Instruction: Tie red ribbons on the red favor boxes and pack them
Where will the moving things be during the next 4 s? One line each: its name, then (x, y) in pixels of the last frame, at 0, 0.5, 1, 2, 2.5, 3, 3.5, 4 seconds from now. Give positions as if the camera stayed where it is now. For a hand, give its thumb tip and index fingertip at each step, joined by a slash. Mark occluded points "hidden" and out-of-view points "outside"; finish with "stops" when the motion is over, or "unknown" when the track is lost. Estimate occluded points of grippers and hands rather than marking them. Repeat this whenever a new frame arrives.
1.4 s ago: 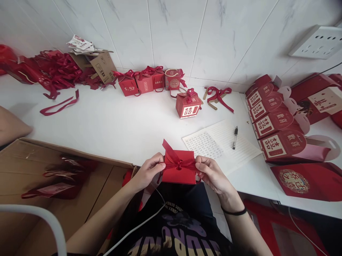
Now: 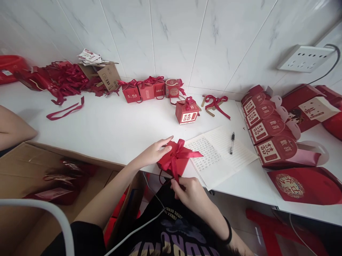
left hand: (172, 146)/(175, 138) (166, 142)/(167, 141) (161, 162)/(159, 165) (166, 167)/(168, 164) (167, 165)/(171, 163) (170, 160)/(171, 158) (167, 160)/(170, 162) (169, 161)/(171, 162)
right hand: (172, 179)/(176, 196) (173, 190)/(174, 202) (169, 181)/(169, 169) (171, 181)/(166, 182) (165, 181)/(164, 179) (173, 179)/(167, 179) (170, 184)/(165, 185) (169, 186)/(162, 187)

